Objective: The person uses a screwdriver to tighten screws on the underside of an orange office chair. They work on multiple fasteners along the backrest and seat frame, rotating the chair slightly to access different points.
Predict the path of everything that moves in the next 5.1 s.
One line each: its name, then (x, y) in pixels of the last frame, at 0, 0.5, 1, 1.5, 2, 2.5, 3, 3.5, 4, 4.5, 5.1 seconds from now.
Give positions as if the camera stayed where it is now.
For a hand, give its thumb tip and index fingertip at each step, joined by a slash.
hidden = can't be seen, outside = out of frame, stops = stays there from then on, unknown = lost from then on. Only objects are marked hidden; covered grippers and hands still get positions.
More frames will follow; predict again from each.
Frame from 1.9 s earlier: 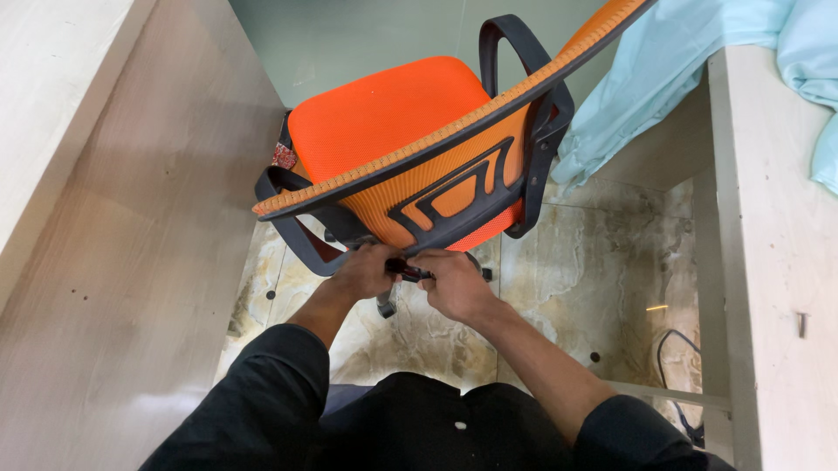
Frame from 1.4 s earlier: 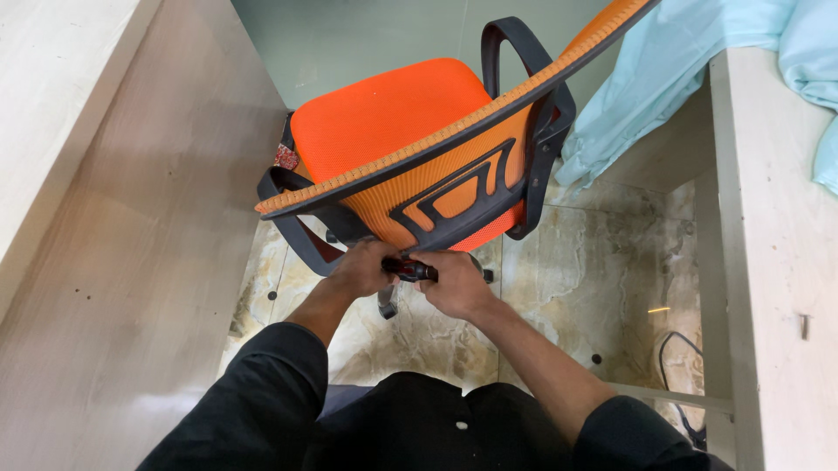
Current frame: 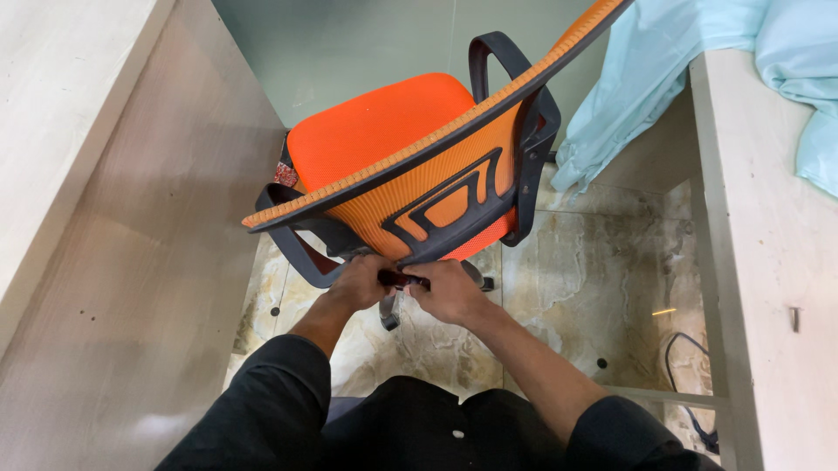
right hand: (408, 290)/(406, 270) (412, 288)/(412, 268) (406, 295)/(396, 273) (406, 298)/(400, 272) (411, 289)/(414, 270) (412, 266)/(410, 270) (407, 267)/(402, 266) (412, 263)/(410, 270) (412, 267)/(408, 270) (407, 274)/(403, 277) (405, 283)/(407, 273)

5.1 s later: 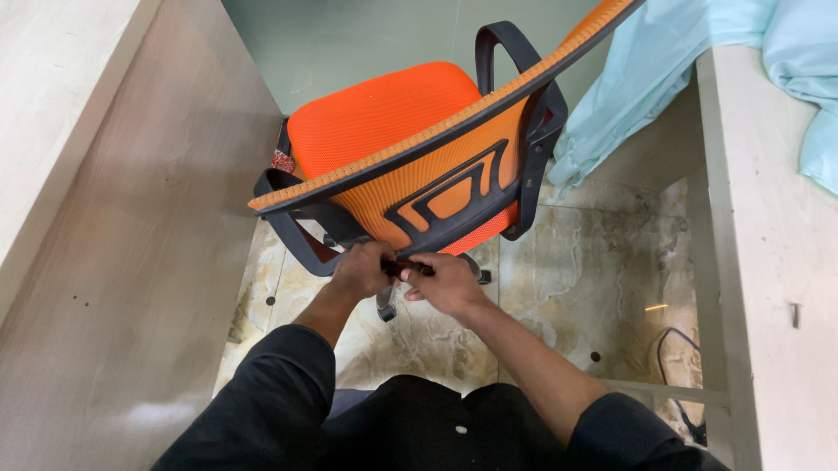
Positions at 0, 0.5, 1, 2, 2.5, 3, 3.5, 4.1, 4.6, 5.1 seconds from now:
right hand: (408, 276)/(409, 265) (411, 283)/(413, 265) (410, 277)/(407, 259) (412, 282)/(411, 258) (412, 287)/(414, 272) (408, 274)/(408, 261) (414, 257)/(407, 268) (411, 278)/(413, 262) (405, 279)/(406, 257) (399, 284)/(397, 254)

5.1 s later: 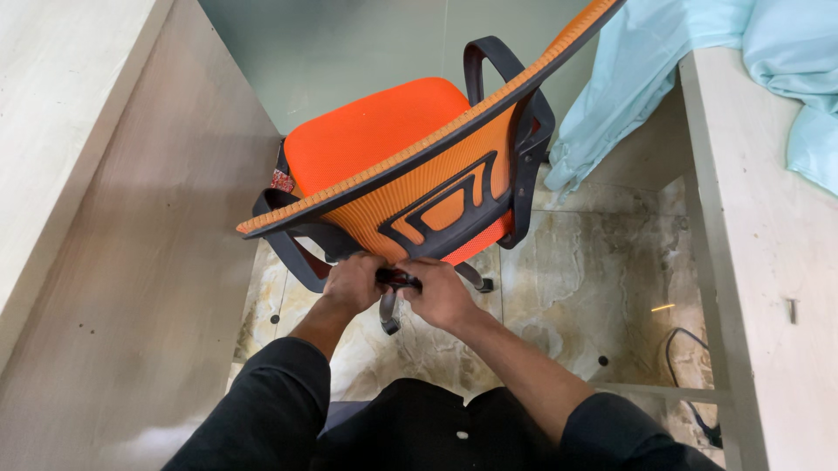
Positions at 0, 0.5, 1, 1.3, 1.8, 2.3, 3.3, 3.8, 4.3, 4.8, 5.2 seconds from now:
right hand: (398, 292)/(395, 263) (398, 296)/(401, 271) (410, 285)/(415, 275) (408, 291)/(398, 267) (411, 292)/(392, 267) (409, 284)/(392, 259) (413, 279)/(412, 277) (405, 283)/(406, 272) (405, 280)/(404, 282) (409, 270)/(408, 279) (400, 281)/(404, 276)

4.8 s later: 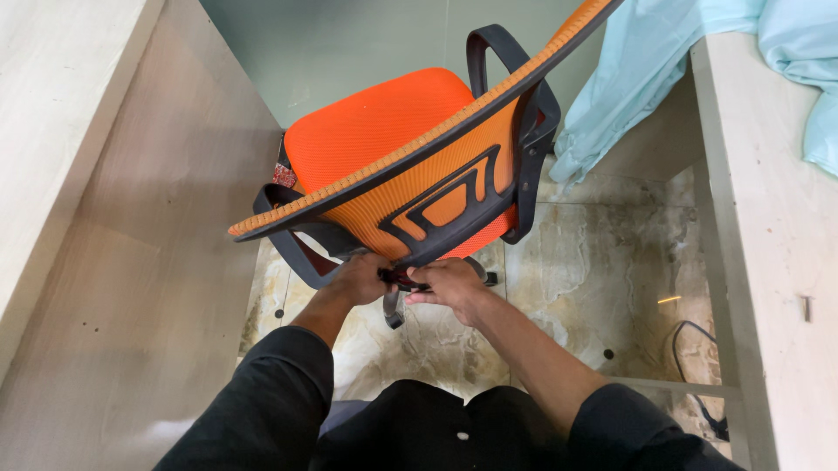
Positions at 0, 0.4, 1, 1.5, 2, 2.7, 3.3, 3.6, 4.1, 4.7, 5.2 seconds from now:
left hand: (395, 290)/(390, 272) (395, 293)/(389, 274) (391, 301)/(392, 277) (385, 287)/(389, 270) (390, 287)/(391, 271) (374, 263)/(379, 265) (384, 261)/(391, 263) (392, 261)/(394, 272) (384, 256)/(388, 267) (389, 262)/(394, 273) (382, 255)/(390, 266)
right hand: (411, 269)/(410, 278) (402, 281)/(406, 276) (387, 281)/(397, 297) (384, 294)/(391, 273) (393, 293)/(399, 286) (394, 293)/(393, 274) (399, 274)/(398, 282) (385, 290)/(395, 276) (382, 284)/(381, 266) (391, 278)/(394, 294) (392, 277)/(391, 286)

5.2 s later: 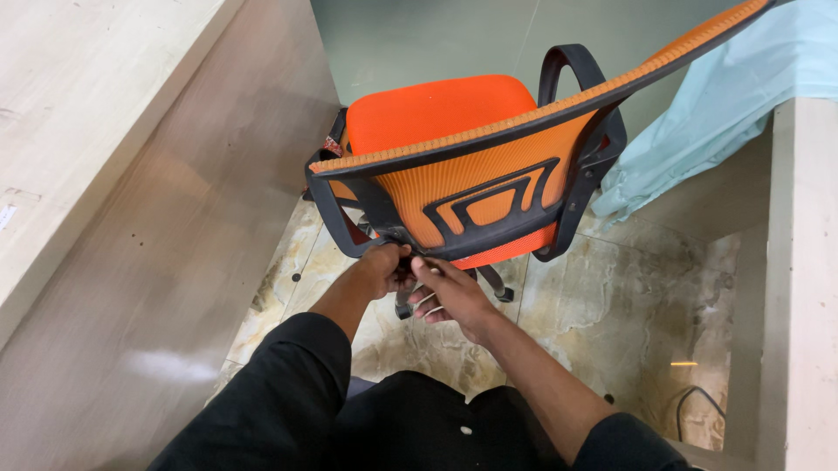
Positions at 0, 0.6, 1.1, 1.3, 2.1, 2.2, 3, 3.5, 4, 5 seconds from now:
right hand: (420, 266)/(415, 275) (423, 263)/(413, 276) (426, 254)/(419, 267) (417, 278)/(414, 255) (420, 256)/(411, 285) (422, 252)/(406, 285) (407, 266)/(421, 259) (404, 270)/(411, 246) (421, 267)/(426, 252) (435, 249)/(423, 273)

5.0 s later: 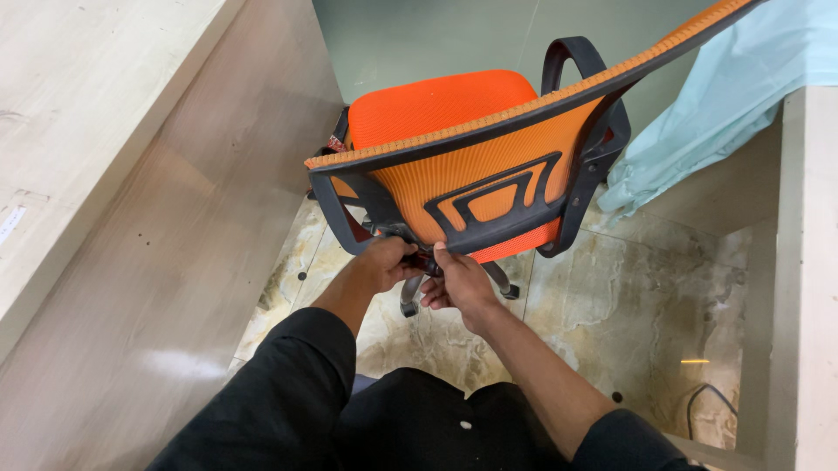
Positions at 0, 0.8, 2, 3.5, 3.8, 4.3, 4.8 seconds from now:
left hand: (412, 242)/(420, 244) (416, 242)/(426, 253) (418, 248)/(421, 258) (417, 249)/(423, 253) (424, 244)/(423, 256) stops
right hand: (439, 244)/(428, 268) (425, 272)/(416, 250) (415, 258)/(412, 280) (440, 252)/(433, 271) (421, 276)/(420, 249) (419, 274)/(417, 248) (414, 266)/(416, 247)

